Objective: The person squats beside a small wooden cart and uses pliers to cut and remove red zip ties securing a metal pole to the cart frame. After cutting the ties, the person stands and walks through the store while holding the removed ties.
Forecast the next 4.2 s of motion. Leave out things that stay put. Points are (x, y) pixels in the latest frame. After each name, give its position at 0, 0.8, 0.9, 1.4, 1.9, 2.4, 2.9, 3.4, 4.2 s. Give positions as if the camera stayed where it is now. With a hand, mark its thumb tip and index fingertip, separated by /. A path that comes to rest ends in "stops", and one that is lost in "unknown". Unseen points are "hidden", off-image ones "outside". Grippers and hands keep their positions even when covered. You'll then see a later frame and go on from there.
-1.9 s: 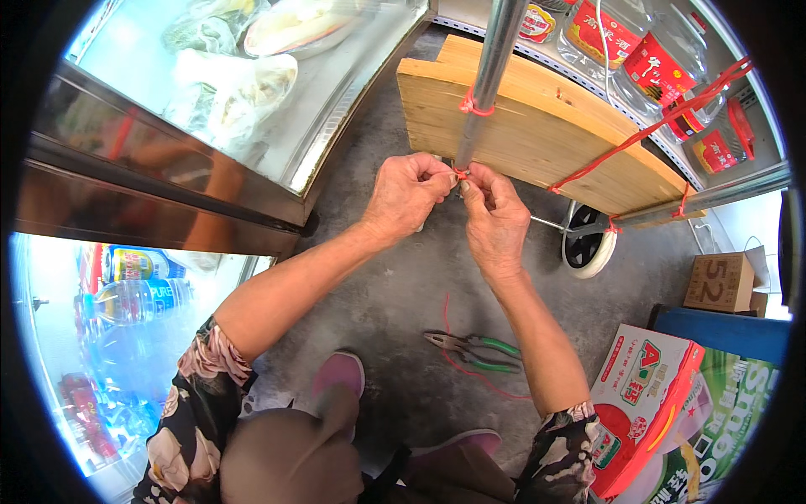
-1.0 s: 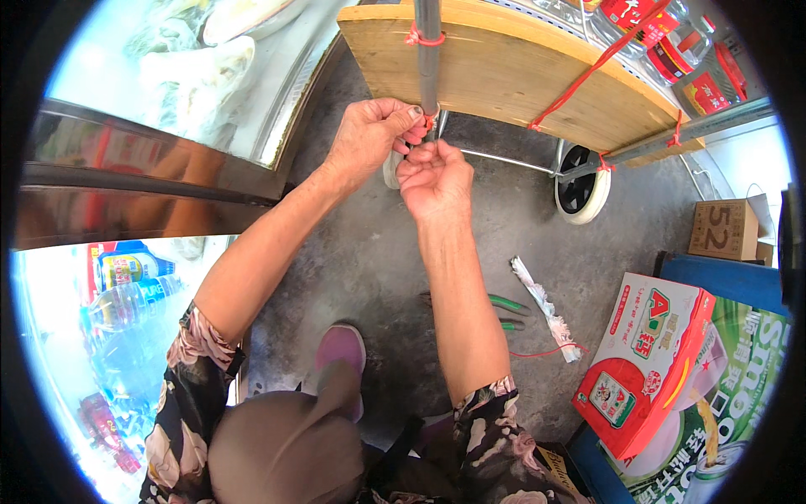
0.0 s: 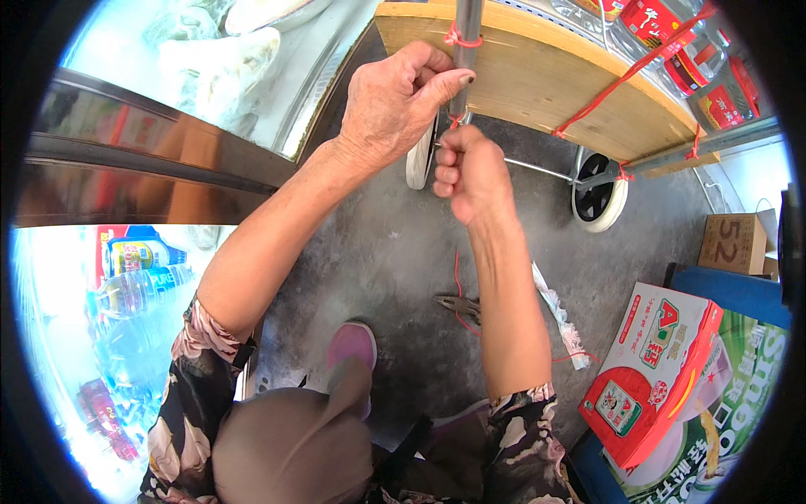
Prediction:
right hand: (448, 133)/(450, 143) (473, 116)/(474, 125) (466, 119)/(467, 128) (462, 131)/(456, 142) (463, 122)/(464, 127) (451, 133)/(451, 134) (477, 132)/(468, 134) (511, 139)/(502, 133) (468, 113)/(462, 120)

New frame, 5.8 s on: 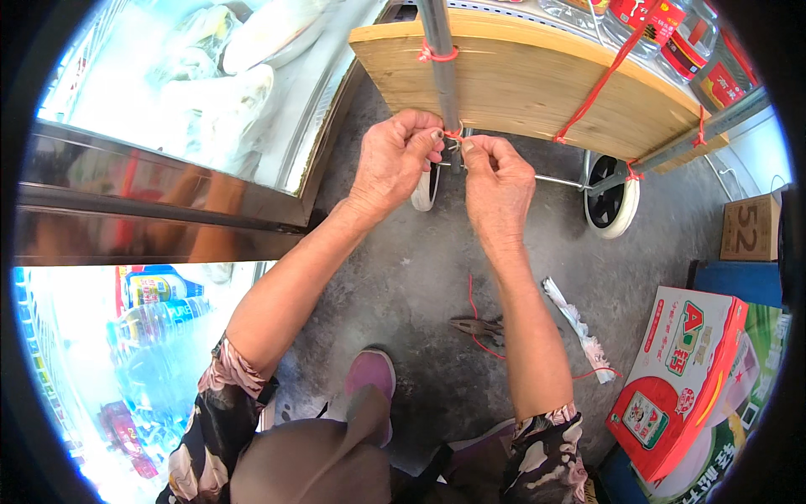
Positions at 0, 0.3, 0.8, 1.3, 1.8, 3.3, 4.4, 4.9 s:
short red tie: (452, 136) (451, 137) (448, 138) (452, 138) (449, 138) (456, 139) (479, 115) (454, 167)
left hand: (440, 130)/(442, 133) (437, 133)/(444, 129) (438, 131)/(447, 130) (440, 134)/(446, 128) (436, 129)/(443, 135) (395, 125)/(398, 115) (462, 109)/outside (451, 107)/outside
right hand: (472, 144)/(470, 148) (471, 137)/(471, 143) (463, 140)/(462, 134) (468, 144)/(470, 146) (462, 142)/(462, 142) (538, 157)/(532, 159) (494, 116)/(477, 117) (451, 206)/(449, 214)

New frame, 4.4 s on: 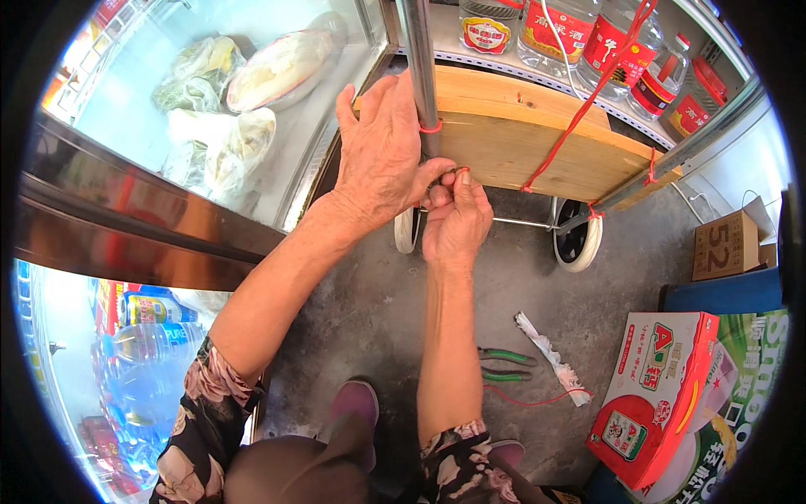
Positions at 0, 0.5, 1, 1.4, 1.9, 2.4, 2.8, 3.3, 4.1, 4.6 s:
short red tie: (456, 171) (434, 216) (400, 429) (540, 402) (457, 365) (477, 329) (471, 235) (429, 179) (438, 148) (421, 159)
left hand: (442, 166)/(415, 68) (432, 164)/(419, 70) (432, 159)/(402, 92) (469, 292)/(480, 274) (463, 358)/(472, 360) (480, 332)/(475, 323) (459, 228)/(472, 206) (397, 128)/(407, 139) (405, 114)/(407, 113) (382, 109)/(390, 115)
right hand: (469, 170)/(454, 171) (430, 250)/(428, 257) (407, 425)/(406, 429) (497, 442)/(491, 431) (461, 369)/(456, 364) (534, 339)/(533, 332) (518, 347)/(516, 341) (486, 373)/(484, 367) stops

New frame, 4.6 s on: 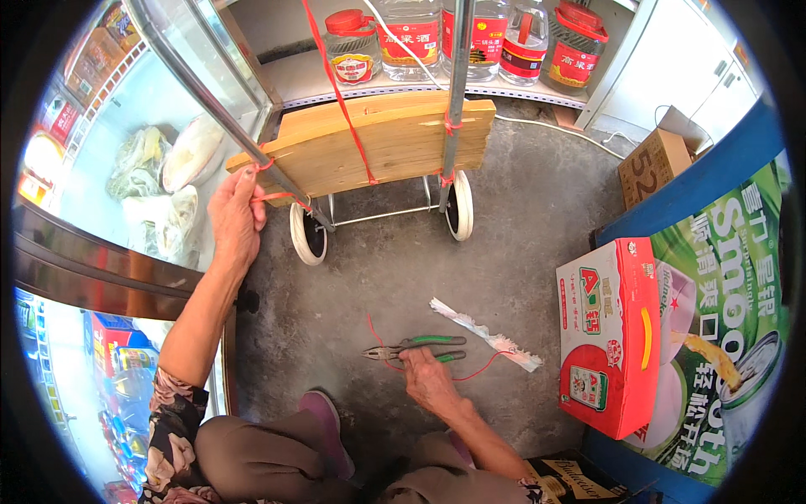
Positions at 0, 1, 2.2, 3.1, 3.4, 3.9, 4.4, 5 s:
green-handled pliers: (409, 350) (411, 350) (478, 284) (462, 272) (463, 276) (451, 286) (446, 248) (433, 229)
short red tie: (280, 197) (368, 322) hidden hidden hidden hidden hidden hidden
left hand: (246, 171)/(257, 172) (361, 315)/(371, 316) (375, 285)/(394, 268) (447, 146)/(417, 102) (446, 142)/(421, 107) (441, 146)/(421, 113) (413, 143)/(421, 106) (427, 155)/(429, 106)
right hand: (409, 361)/(406, 354) (421, 365)/(416, 335) (472, 307)/(449, 281) (459, 319)/(426, 287) (459, 317)/(429, 287) (452, 323)/(420, 299) (448, 310)/(406, 263) (436, 286)/(391, 233)

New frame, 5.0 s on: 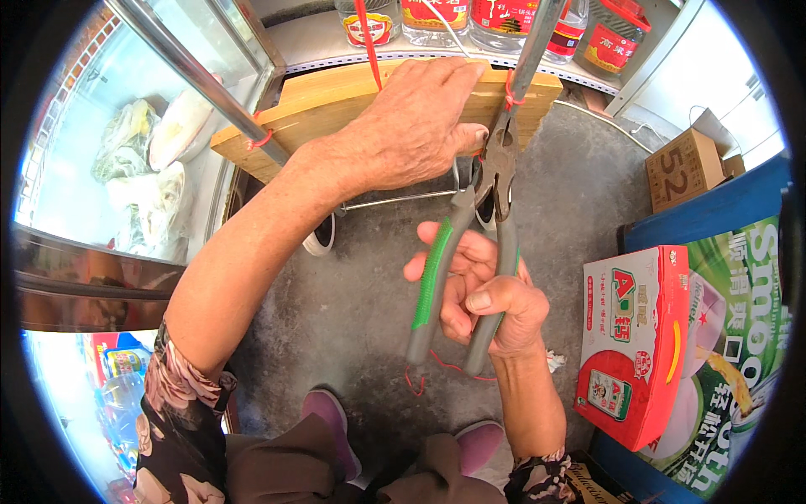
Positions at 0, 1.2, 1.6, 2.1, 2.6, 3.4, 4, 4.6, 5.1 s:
green-handled pliers: (482, 227) (480, 211) (480, 210) (474, 212) (480, 219) (507, 221) (461, 266) (483, 224) (480, 215)
left hand: (474, 130)/(479, 69) (488, 136)/(475, 67) (487, 135)/(473, 67) (491, 107)/(473, 64) (527, 99)/(472, 86) (527, 79)/(465, 104) (454, 109)/(458, 69) (478, 117)/(466, 70) (483, 126)/(468, 71)
right hand: (486, 302)/(425, 227) (486, 289)/(421, 215) (484, 281)/(423, 211) (473, 261)/(415, 210) (479, 269)/(414, 213) (521, 277)/(459, 183) (462, 328)/(421, 282) (484, 291)/(447, 259) (485, 283)/(441, 242)

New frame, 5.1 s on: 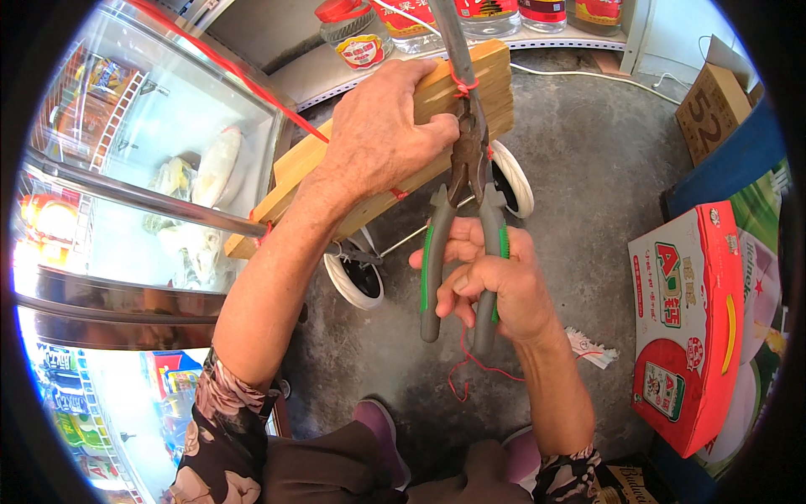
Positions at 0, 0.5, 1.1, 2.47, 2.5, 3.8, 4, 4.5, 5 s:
green-handled pliers: (463, 212) (475, 212) (487, 210) (455, 213) (455, 214) (446, 207) (444, 206) (449, 206) (469, 239)
left hand: (447, 120)/(425, 69) (454, 119)/(426, 68) (439, 100)/(427, 69) (421, 110)/(423, 66) (420, 110)/(423, 66) (427, 84)/(421, 91) (432, 91)/(422, 95) (430, 86)/(429, 85) (437, 103)/(434, 73)
right hand: (474, 282)/(432, 245) (484, 276)/(438, 240) (515, 278)/(451, 241) (509, 273)/(401, 211) (508, 270)/(400, 210) (479, 257)/(407, 171) (475, 260)/(403, 175) (498, 273)/(398, 189) (499, 301)/(435, 233)

